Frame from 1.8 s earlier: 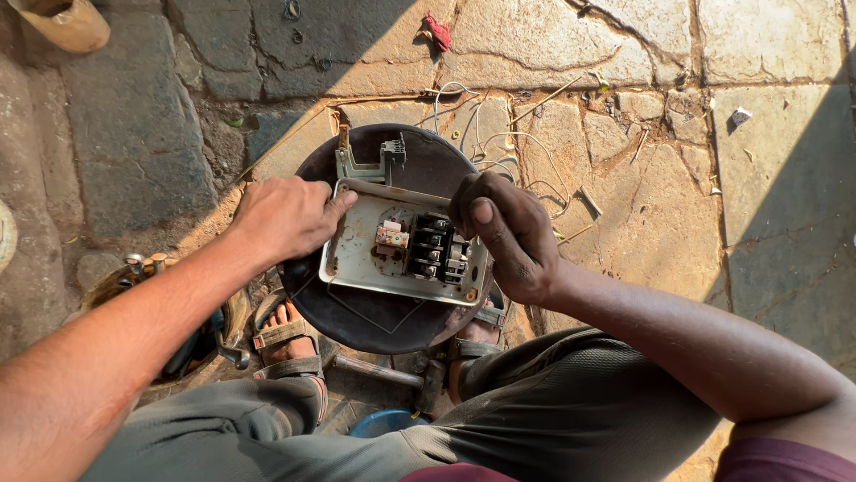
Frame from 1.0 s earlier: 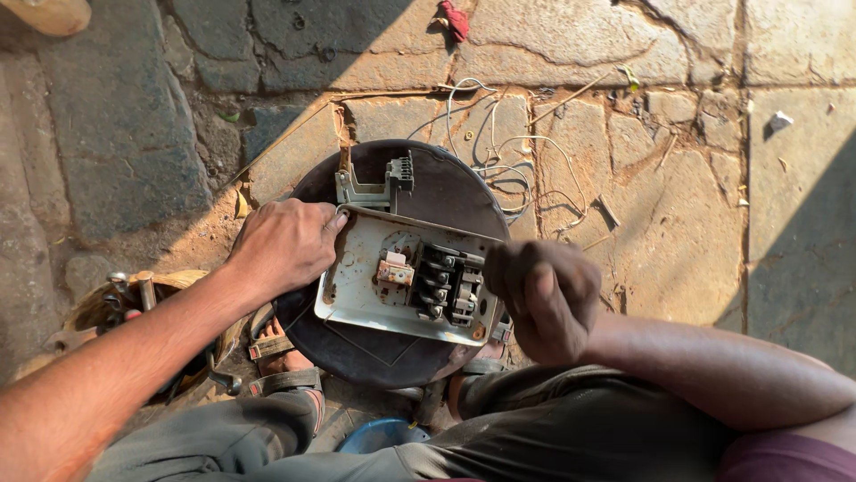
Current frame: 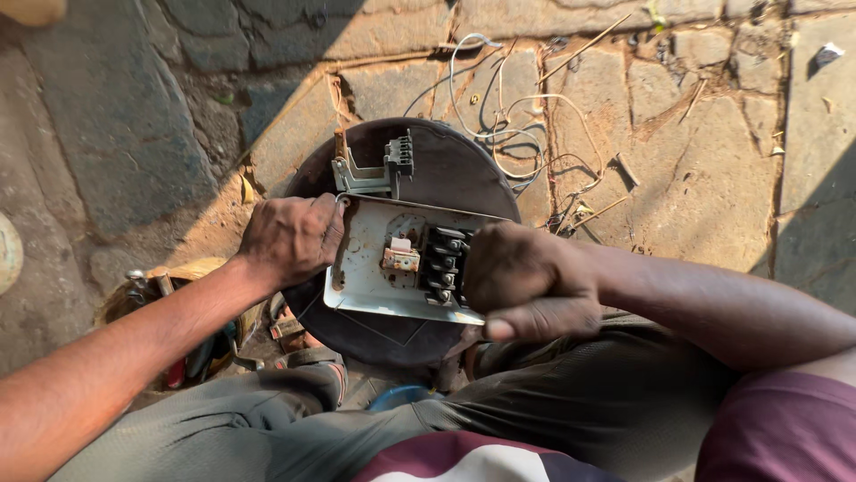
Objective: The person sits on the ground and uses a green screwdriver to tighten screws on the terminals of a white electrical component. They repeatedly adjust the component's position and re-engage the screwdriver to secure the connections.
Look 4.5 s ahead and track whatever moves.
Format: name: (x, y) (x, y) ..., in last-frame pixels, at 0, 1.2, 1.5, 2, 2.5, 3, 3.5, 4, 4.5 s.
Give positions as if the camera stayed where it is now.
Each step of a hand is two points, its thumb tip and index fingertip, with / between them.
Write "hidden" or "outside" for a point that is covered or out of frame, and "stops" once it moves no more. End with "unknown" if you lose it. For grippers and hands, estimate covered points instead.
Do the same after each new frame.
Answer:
white metal starter box with black terminals: (412, 260) (415, 275) (407, 272) (397, 246) (410, 265) (411, 276) (414, 274) (419, 315) (435, 364)
green-handled screwdriver: hidden (531, 272) (478, 275) (482, 256) (509, 263) (543, 272) (534, 271) (737, 460) (612, 366)
left hand: (340, 208)/(326, 222) (340, 199)/(327, 214) (343, 198)/(329, 215) (345, 216)/(326, 228) (342, 202)/(324, 217) (341, 198)/(322, 216) (340, 198)/(319, 217) (339, 186)/(302, 192) (317, 258)/(286, 227)
right hand: (504, 330)/(540, 309) (552, 259)/(515, 278) (533, 302)/(516, 309) (552, 301)/(547, 320) (492, 291)/(521, 294) (731, 350)/(660, 330) (686, 322)/(626, 316) outside/(701, 419) (551, 362)/(576, 326)

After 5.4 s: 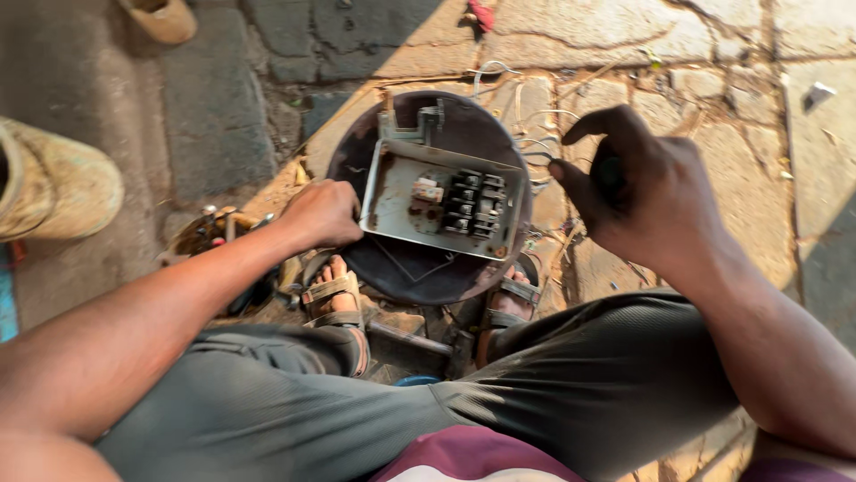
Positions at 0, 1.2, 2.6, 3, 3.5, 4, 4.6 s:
green-handled screwdriver: (609, 177) (599, 181) (597, 178) (599, 178) (593, 180) (601, 178) (599, 138)
grey relay block with copper strip: (411, 126) (411, 126) (411, 126) (411, 126) (411, 126) (427, 115) (448, 70)
left hand: (348, 230)/(349, 222) (358, 230)/(335, 223) (355, 209)/(339, 210) (349, 206)/(337, 206) (344, 162)/(342, 167) (443, 145)/(405, 122) (437, 83)/(419, 93)
right hand: (557, 169)/(576, 141) (549, 174)/(568, 151) (545, 172)/(561, 148) (548, 173)/(562, 150) (542, 175)/(556, 152) (550, 167)/(569, 148) (556, 126)/(572, 114)

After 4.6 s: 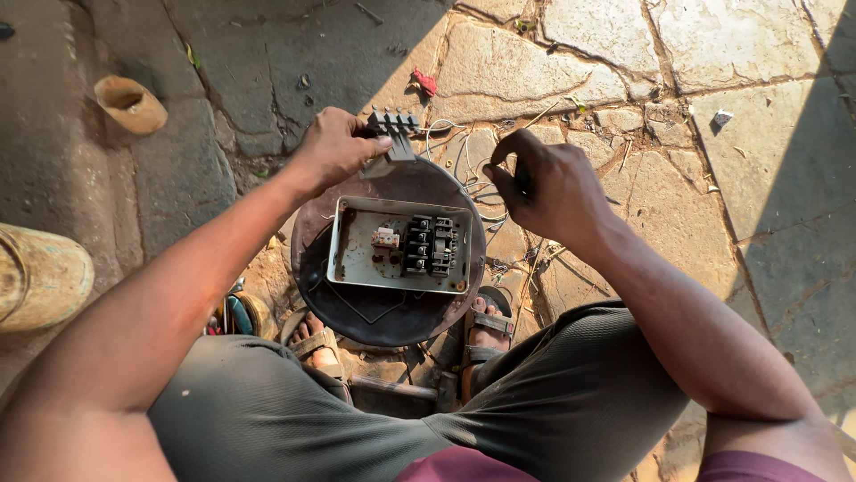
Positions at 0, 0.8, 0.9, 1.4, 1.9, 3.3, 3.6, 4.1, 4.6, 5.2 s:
green-handled screwdriver: (523, 178) hidden hidden hidden (526, 220) (530, 162) (530, 171) stops
grey relay block with copper strip: (389, 137) (470, 250) (475, 240) (477, 194) (440, 186) (367, 225) (373, 234) (389, 242) (383, 245) (380, 243)
left hand: (385, 147)/(371, 156) (407, 278)/(423, 231) (409, 271)/(420, 227) (421, 232)/(417, 179) (427, 194)/(413, 175) (354, 226)/(358, 192) (366, 250)/(361, 208) (369, 256)/(372, 220) (377, 258)/(378, 226) (375, 253)/(378, 228)
right hand: (486, 172)/(497, 161) (453, 270)/(429, 182) (452, 263)/(433, 178) (457, 217)/(461, 148) (477, 170)/(476, 173) (481, 184)/(501, 113) (482, 185)/(497, 123) (485, 184)/(496, 128) stops

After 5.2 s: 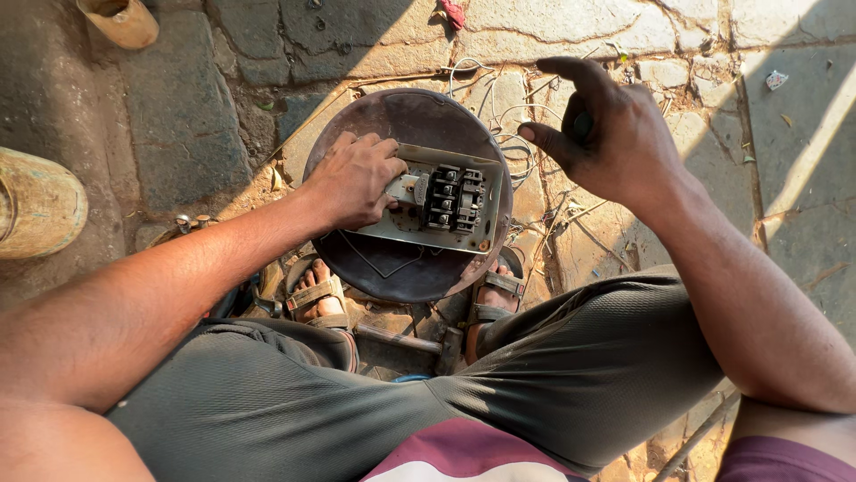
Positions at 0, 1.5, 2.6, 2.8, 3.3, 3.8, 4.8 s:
white metal starter box with black terminals: (427, 199) (427, 199) (422, 192) (422, 192) (429, 220) (457, 206) (441, 195)
green-handled screwdriver: (582, 126) (588, 109) (592, 106) (570, 127) (740, 59) (490, 239) (496, 243)
grey relay block with copper strip: (409, 189) (430, 108) (416, 137) (416, 137) (416, 137) hidden hidden
bent piece of wire: (385, 276) (385, 276) (385, 276) (385, 276) hidden hidden (347, 193)
left hand: (391, 201)/(395, 173) (407, 123)/(397, 97) (369, 168)/(326, 185) (360, 165)/(337, 172) (390, 198)/(365, 215) (436, 177)/(412, 200) (345, 194)/(330, 207)
right hand: (526, 136)/(547, 69) (536, 118)/(564, 46) (572, 118)/(572, 51) (553, 114)/(561, 81) (756, 126)/(785, 76) (465, 254)/(464, 231) (468, 248)/(462, 246)

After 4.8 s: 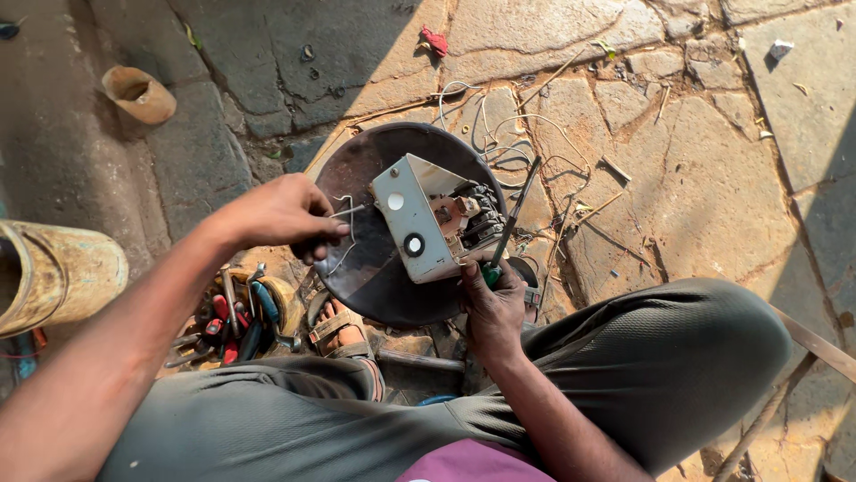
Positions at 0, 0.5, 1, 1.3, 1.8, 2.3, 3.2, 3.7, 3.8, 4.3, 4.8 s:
white metal starter box with black terminals: (435, 218) (437, 212) (418, 216) (412, 209) (409, 209) (414, 209) (418, 207) (415, 208) (420, 206) stops
green-handled screwdriver: (498, 257) (487, 261) (549, 266) (522, 287) (506, 251) (498, 251) (501, 249) (504, 257) (509, 260) (503, 254) (506, 252)
bent piece of wire: (348, 228) (330, 244) stops
left hand: (347, 229)/(335, 243) (429, 210)/(381, 202) (390, 220)/(405, 172) (384, 192)/(421, 139) (383, 191)/(413, 145) (385, 191)/(421, 148) (391, 193)/(423, 150) (387, 183)/(418, 150) (389, 180)/(421, 148) (391, 183)/(426, 146) (398, 189)/(428, 155)
right hand: (470, 266)/(465, 264) (463, 268)/(457, 265) (539, 290)/(544, 269) (535, 313)/(530, 277) (515, 271)/(502, 247) (517, 275)/(500, 253) (532, 275)/(500, 248) (525, 294)/(502, 257) (529, 295)/(506, 257) (522, 286)/(493, 251) (532, 286)/(498, 249)

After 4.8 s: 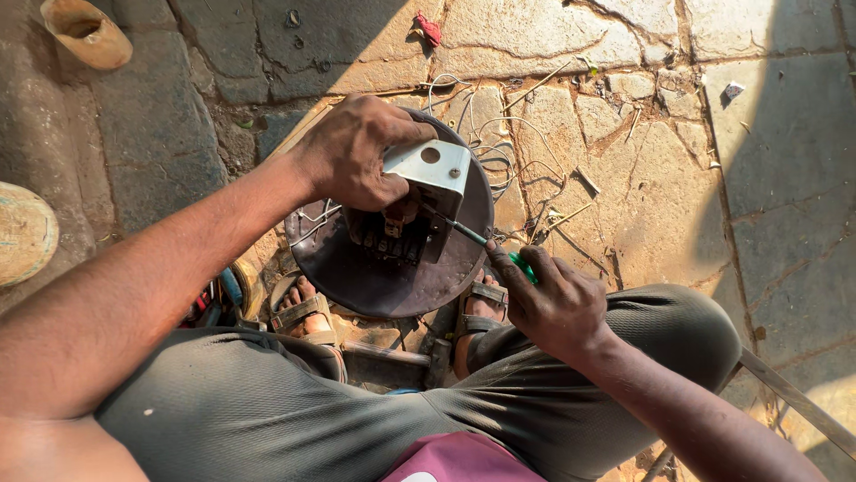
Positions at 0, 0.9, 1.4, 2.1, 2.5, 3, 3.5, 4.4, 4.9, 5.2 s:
left hand: (393, 174)/(428, 142) (401, 163)/(435, 134) (399, 159)/(426, 120) (395, 153)/(420, 115) (391, 152)/(412, 114) (383, 154)/(411, 113) (392, 170)/(422, 127) (384, 157)/(420, 127) (381, 165)/(416, 133) (382, 169)/(416, 132)
right hand: (515, 283)/(489, 244) (506, 279)/(498, 244) (496, 273)/(490, 240) (502, 272)/(490, 245) (501, 262)/(495, 234) (489, 268)/(479, 238) (500, 267)/(484, 239) (498, 270)/(485, 238) stops

